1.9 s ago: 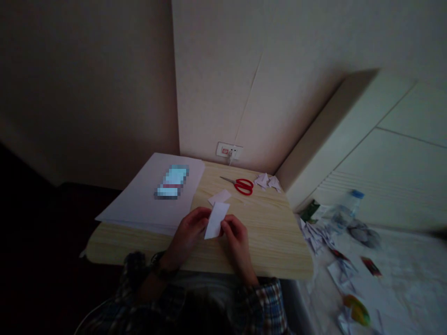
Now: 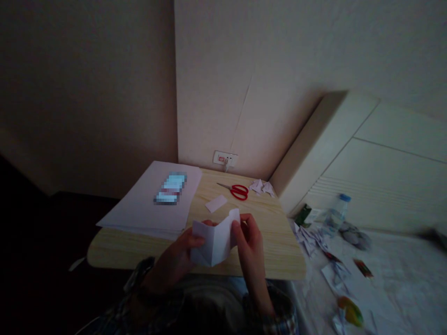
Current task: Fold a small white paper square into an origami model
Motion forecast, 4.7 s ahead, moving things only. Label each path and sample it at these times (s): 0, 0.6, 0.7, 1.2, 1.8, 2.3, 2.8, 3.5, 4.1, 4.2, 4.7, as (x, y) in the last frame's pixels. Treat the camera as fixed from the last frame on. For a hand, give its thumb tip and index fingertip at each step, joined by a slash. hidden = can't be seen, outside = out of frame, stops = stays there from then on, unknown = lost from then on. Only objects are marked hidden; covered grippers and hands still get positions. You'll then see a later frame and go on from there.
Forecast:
folded white paper square: (215, 239) (217, 242) (216, 243) (208, 229) (212, 222) (213, 226) (212, 250) (207, 241) (209, 238) (210, 237) (215, 241)
left hand: (204, 238)/(210, 227) (207, 241)/(210, 231) (208, 242)/(211, 225) (208, 230)/(200, 212) (215, 260)/(209, 213) (202, 232)/(192, 209) (210, 240)/(208, 234) (202, 228)/(197, 208) (198, 226)/(206, 221) (197, 227)/(204, 220) (204, 236)/(211, 231)
right hand: (234, 221)/(233, 227) (245, 223)/(244, 226) (244, 223)/(251, 217) (230, 238)/(225, 237) (216, 240)/(213, 229) (229, 234)/(222, 242) (227, 235)/(220, 239) (236, 243)/(229, 242) (230, 252)/(225, 237) (229, 252)/(227, 234) (232, 248)/(229, 234)

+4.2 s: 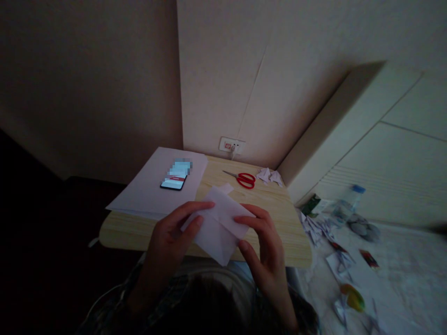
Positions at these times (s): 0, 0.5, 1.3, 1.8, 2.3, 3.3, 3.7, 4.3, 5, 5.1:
folded white paper square: (219, 224) (223, 228) (221, 224) (218, 225) (219, 226) (226, 234) (226, 236) (225, 238) (220, 253) (220, 247)
left hand: (205, 214)/(212, 207) (212, 223)/(220, 218) (208, 218)/(213, 208) (200, 211)/(213, 208) (199, 211)/(212, 207) (210, 229)/(217, 217) (207, 223)/(211, 227) (210, 220)/(210, 216) (224, 238)/(222, 239) (223, 238)/(221, 239)
right hand: (239, 239)/(236, 222) (241, 236)/(238, 222) (245, 231)/(244, 215) (243, 232)/(240, 219) (243, 235)/(240, 220) (245, 232)/(246, 233) (245, 231)/(244, 234) (242, 226)/(245, 227) (226, 241)/(227, 228) (225, 244)/(226, 231)

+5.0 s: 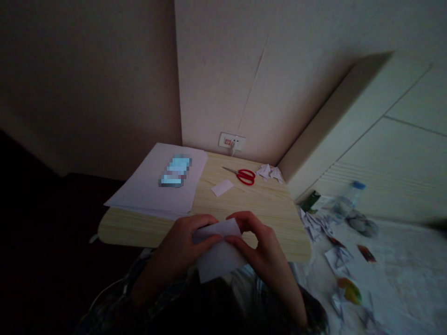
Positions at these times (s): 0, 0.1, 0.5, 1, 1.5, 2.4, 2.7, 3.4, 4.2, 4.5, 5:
folded white paper square: (219, 248) (220, 242) (222, 242) (221, 241) (229, 228) (232, 233) (225, 225) (225, 239) (226, 231) stops
left hand: (223, 234)/(222, 235) (223, 234)/(221, 235) (223, 244)/(222, 231) (226, 240)/(222, 228) (218, 231)/(209, 213) (219, 242)/(220, 214) (219, 225)/(219, 220) (202, 224)/(213, 239) (219, 227)/(220, 232) (220, 229)/(221, 234) (218, 229)/(220, 235)
right hand: (226, 237)/(227, 224) (225, 240)/(226, 227) (226, 237)/(225, 227) (229, 229)/(232, 238) (244, 219)/(246, 228) (247, 224)/(243, 228) (239, 221)/(237, 228) (251, 228)/(237, 232) (230, 231)/(231, 237) (230, 232)/(232, 231) (232, 231)/(232, 236)

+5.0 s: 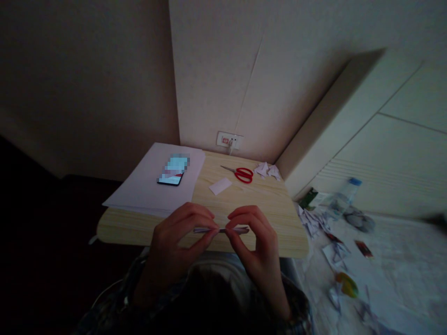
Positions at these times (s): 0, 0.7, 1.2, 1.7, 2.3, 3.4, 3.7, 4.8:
folded white paper square: (221, 230) (224, 230) (224, 227) (221, 226) (209, 222) (220, 216) (223, 225) (219, 240)
left hand: (214, 225)/(217, 232) (216, 226)/(218, 231) (201, 218)/(204, 222) (213, 225)/(209, 197) (206, 214)/(198, 193) (209, 215)/(205, 209) (215, 226)/(215, 221) (217, 224)/(221, 242)
right hand: (229, 227)/(228, 232) (231, 227)/(232, 232) (244, 225)/(244, 230) (244, 219)/(245, 228) (214, 256)/(218, 213) (235, 230)/(240, 215) (236, 225)/(236, 228) (234, 237)/(220, 230)

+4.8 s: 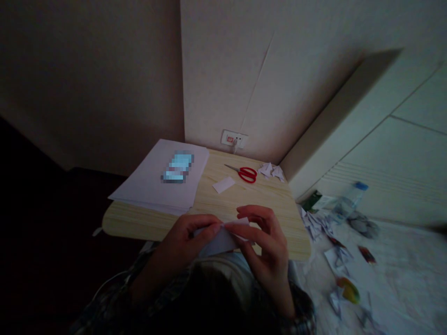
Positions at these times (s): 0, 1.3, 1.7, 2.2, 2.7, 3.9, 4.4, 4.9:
folded white paper square: (223, 238) (222, 230) (221, 226) (227, 229) (223, 230) (227, 231) (230, 223) (232, 223)
left hand: (222, 223)/(225, 240) (216, 217)/(220, 233) (227, 229)/(226, 230) (229, 234)/(225, 242) (220, 221)/(220, 227) (224, 225)/(226, 223) (218, 219)/(217, 217) (219, 220)/(219, 220)
right hand: (238, 236)/(225, 229) (234, 232)/(238, 211) (234, 227)/(236, 232) (232, 226)/(235, 234) (233, 225)/(236, 234) (234, 225)/(235, 234) (236, 224)/(238, 223) (237, 224)/(239, 231)

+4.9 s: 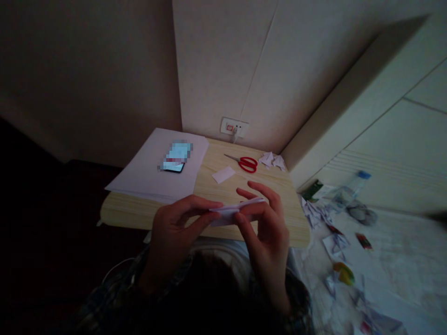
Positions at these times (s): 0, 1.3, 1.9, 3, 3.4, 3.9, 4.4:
folded white paper square: (233, 212) (233, 213) (232, 214) (234, 207) (232, 206) (231, 202) (227, 202)
right hand: (238, 213)/(239, 220) (241, 211)/(241, 219) (241, 210)/(241, 221) (225, 215)/(230, 208) (232, 211)/(234, 214) (226, 212)/(227, 216) (236, 208)/(238, 214)

